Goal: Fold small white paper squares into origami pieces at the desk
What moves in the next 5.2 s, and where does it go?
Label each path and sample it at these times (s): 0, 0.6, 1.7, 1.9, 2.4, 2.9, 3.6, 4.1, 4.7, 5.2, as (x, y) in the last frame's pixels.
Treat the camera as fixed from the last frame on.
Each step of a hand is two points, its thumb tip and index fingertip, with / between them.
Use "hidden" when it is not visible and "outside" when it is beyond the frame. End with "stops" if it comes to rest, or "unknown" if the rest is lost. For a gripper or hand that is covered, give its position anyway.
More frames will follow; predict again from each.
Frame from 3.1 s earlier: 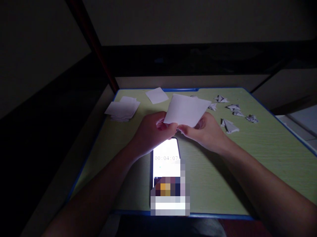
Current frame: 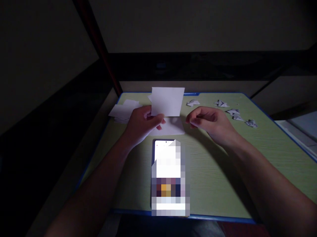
white paper sheet: (167, 102) (179, 107) (174, 106) (176, 105) (179, 108) (183, 111) (179, 110) (175, 109) (178, 106) (181, 108)
left hand: (165, 117)/(163, 121) (176, 124)/(174, 128) (178, 122)/(176, 128) (178, 123)/(176, 127) (180, 126)/(180, 129) (180, 128)/(179, 130) (177, 127)/(174, 129) (175, 125)/(172, 128) (179, 124)/(177, 128) (179, 126)/(180, 127)
right hand: (186, 122)/(188, 122) (179, 123)/(179, 125) (177, 123)/(180, 125) (178, 123)/(180, 125) (178, 127)/(185, 128) (180, 131)/(183, 131) (183, 128)/(187, 127) (186, 125)/(190, 125) (176, 126)/(179, 126) (178, 127)/(181, 127)

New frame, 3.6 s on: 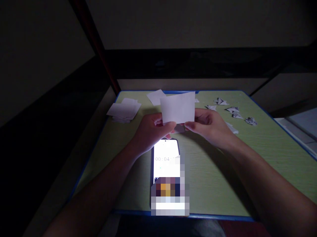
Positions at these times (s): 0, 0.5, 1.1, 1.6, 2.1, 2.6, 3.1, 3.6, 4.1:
left hand: (176, 126)/(174, 128) (174, 124)/(172, 127) (179, 123)/(177, 126) (179, 124)/(180, 125) (180, 127)/(181, 128) (179, 126)/(180, 129) (179, 127)/(179, 129) (179, 128)/(178, 128) (176, 126)/(175, 127)
right hand: (183, 127)/(186, 125) (185, 124)/(190, 124) (176, 125)/(178, 124) (178, 126)/(181, 126) (180, 128)/(182, 128) (179, 129)/(181, 128) (180, 130)/(183, 128) (183, 127)/(181, 125) (185, 125)/(189, 125)

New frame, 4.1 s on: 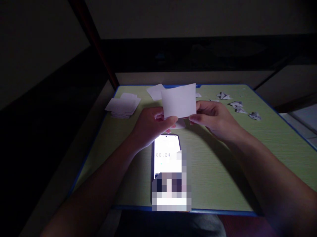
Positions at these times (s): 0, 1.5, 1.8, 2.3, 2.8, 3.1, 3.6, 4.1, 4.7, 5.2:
white paper sheet: (179, 102) (177, 97) (176, 98) (175, 97) (177, 99) (176, 99) (176, 114) stops
left hand: (178, 120)/(176, 121) (179, 115)/(177, 121) (179, 117)/(177, 122) (181, 114)/(177, 120) (176, 109)/(172, 115) (177, 109)/(173, 115) (176, 109)/(173, 111) stops
right hand: (188, 120)/(192, 120) (180, 114)/(185, 118) (186, 112)/(189, 115) (186, 107)/(189, 114) (195, 101)/(195, 109) (193, 100)/(195, 106) (185, 110)/(190, 116) (191, 104)/(193, 107) (191, 101)/(193, 108) (188, 108)/(191, 111)

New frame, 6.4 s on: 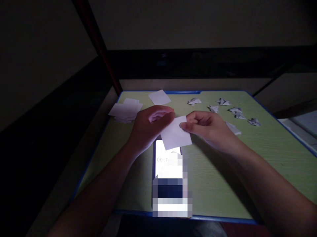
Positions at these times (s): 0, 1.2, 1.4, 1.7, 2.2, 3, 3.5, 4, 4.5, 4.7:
left hand: (175, 117)/(174, 115) (177, 122)/(175, 126) (177, 123)/(176, 126) (177, 123)/(176, 126) (175, 119)/(172, 123) (171, 116)/(169, 119) (168, 113)/(167, 116) (173, 117)/(171, 120) (173, 117)/(171, 118) (171, 115)/(170, 117)
right hand: (179, 127)/(186, 127) (180, 128)/(183, 129) (181, 129)/(184, 128) (182, 130)/(186, 130) (184, 129)/(187, 129) (185, 130)/(187, 131) (187, 129)/(188, 129) (179, 126)/(181, 128) (181, 123)/(184, 125) (183, 121)/(186, 124)

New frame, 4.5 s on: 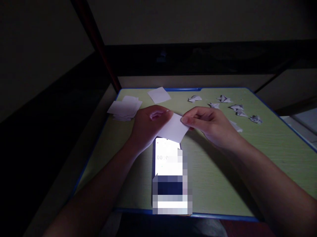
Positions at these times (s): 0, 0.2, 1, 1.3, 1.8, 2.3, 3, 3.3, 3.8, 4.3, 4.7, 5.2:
white paper sheet: (174, 127) (173, 125) (167, 122) (173, 128) (176, 128) (175, 130) (173, 130) (172, 130) (164, 121) (174, 129) (176, 130) (172, 127)
left hand: (172, 114)/(170, 116) (171, 112)/(169, 114) (163, 106)/(162, 110) (174, 114)/(173, 118) (177, 116)/(175, 121) (177, 118)/(176, 122) (174, 116)/(173, 120) (172, 115)/(170, 119) (163, 106)/(159, 112) (176, 117)/(172, 121) (179, 118)/(173, 123) (174, 114)/(171, 119)
right hand: (181, 120)/(184, 122) (183, 119)/(186, 122) (187, 111)/(186, 117) (178, 123)/(181, 125) (181, 120)/(183, 124) (183, 124)/(187, 131) (183, 128)/(188, 133) (184, 128)/(187, 133) (187, 124)/(190, 129) (179, 124)/(185, 124) (182, 125)/(187, 125) (183, 125)/(187, 126)

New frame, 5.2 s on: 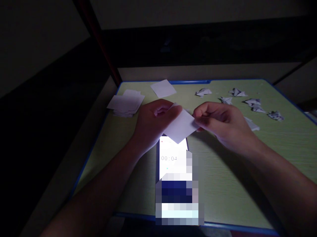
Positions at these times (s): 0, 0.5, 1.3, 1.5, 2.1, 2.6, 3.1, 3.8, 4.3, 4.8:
white paper sheet: (179, 124) (176, 120) (179, 121) (177, 121) (169, 112) (176, 117) (180, 117) (187, 110) (180, 105) (178, 102)
left hand: (183, 108)/(178, 114) (177, 105)/(173, 111) (179, 105)/(174, 112) (177, 104)/(171, 111) (165, 94)/(161, 102) (175, 101)/(170, 108) (178, 101)/(172, 107) (176, 109)/(172, 112) (181, 110)/(178, 113) (181, 106)/(176, 113)
right hand: (193, 122)/(197, 123) (194, 120)/(199, 122) (192, 114)/(196, 122) (193, 113)/(197, 122) (197, 109)/(202, 117) (190, 112)/(192, 118) (185, 116)/(191, 120) (189, 112)/(199, 117) (194, 106)/(193, 117) (188, 125)/(188, 101)

